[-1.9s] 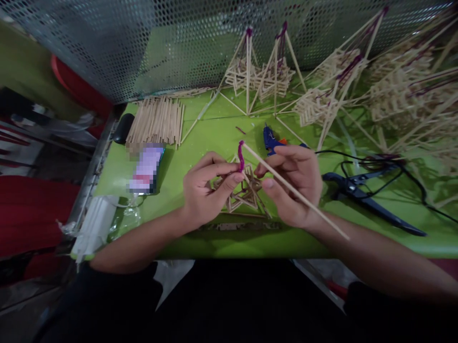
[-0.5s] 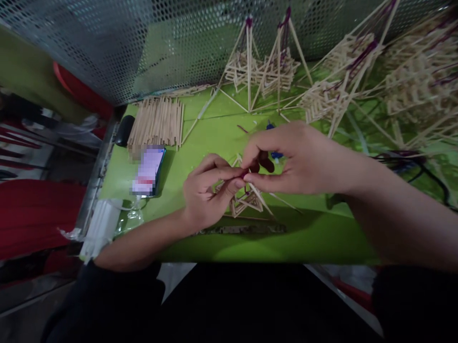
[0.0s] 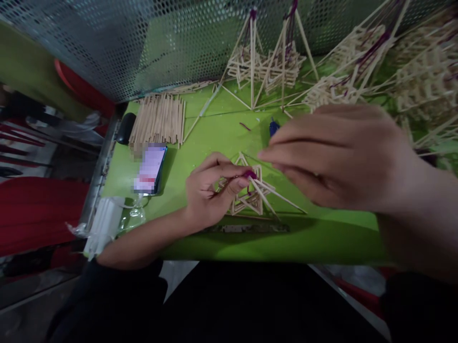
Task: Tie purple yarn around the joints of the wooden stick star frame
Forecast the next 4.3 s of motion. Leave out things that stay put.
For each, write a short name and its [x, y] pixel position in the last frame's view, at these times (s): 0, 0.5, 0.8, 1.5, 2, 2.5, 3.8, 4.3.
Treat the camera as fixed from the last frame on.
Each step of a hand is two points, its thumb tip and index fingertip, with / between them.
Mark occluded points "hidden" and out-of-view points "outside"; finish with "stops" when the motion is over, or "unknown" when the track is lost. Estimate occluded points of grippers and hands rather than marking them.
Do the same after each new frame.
wooden stick star frame with purple yarn: [248, 192] [248, 186] [248, 185] [248, 186] [242, 189] [245, 193] [244, 204] [250, 204]
long thin wooden stick: [285, 198] hidden hidden hidden hidden hidden [312, 183] [302, 197]
left hand: [256, 183]/[257, 171] [256, 183]/[259, 167] [256, 187]/[261, 166] [258, 184]/[253, 169] [252, 187]/[245, 178] [234, 171]/[243, 171] [253, 190]/[254, 176] [256, 182]/[257, 184]
right hand: [271, 165]/[272, 165] [254, 210]/[246, 181] [250, 215]/[244, 183] [253, 221]/[240, 175] [254, 194]/[240, 180] [263, 192]/[256, 181] [298, 206]/[312, 196] [288, 222]/[299, 213]

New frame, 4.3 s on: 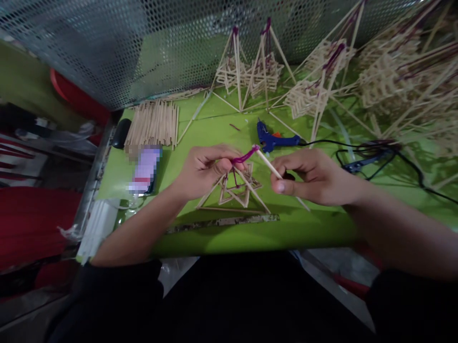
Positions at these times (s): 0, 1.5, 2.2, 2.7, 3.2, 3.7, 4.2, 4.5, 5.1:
wooden stick star frame with purple yarn: [237, 187] [231, 202] [232, 220] [231, 215] [232, 209] [232, 200] [235, 203] [235, 203] [234, 196]
long thin wooden stick: [283, 180] [266, 206] stops
left hand: [239, 164]/[243, 171] [232, 155]/[232, 155] [233, 157]/[234, 157] [234, 159]/[233, 158] [233, 160]/[227, 158] [233, 160]/[227, 163] [231, 146]/[230, 156] [235, 137]/[229, 150] [218, 130]/[219, 138]
right hand: [269, 199]/[281, 194] [241, 177]/[238, 171] [245, 172]/[238, 169] [244, 175]/[236, 169] [244, 174]/[239, 169] [241, 170]/[247, 177] [239, 165]/[248, 171] [228, 163]/[245, 167] [254, 263]/[246, 210]

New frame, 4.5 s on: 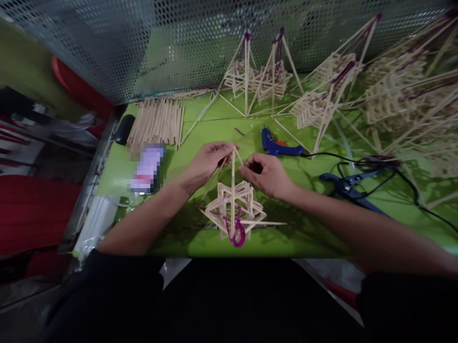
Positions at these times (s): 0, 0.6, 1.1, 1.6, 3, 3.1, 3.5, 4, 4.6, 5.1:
wooden stick star frame with purple yarn: [234, 206] [233, 200] [228, 181] [231, 181] [236, 186] [236, 185] [237, 182] [232, 180] stops
left hand: [241, 144]/[234, 156] [225, 136]/[225, 144] [205, 136]/[200, 135] [204, 155]/[206, 144] [206, 154]/[211, 168] [205, 153]/[211, 170] [211, 158]/[212, 151] unknown
right hand: [232, 169]/[248, 174] [256, 274]/[251, 221] [247, 222]/[248, 221] [239, 208]/[242, 205] [269, 133]/[273, 121] [273, 144]/[276, 127] [276, 151]/[279, 140] [292, 141]/[300, 141] [294, 140]/[304, 142] [282, 158]/[280, 146]

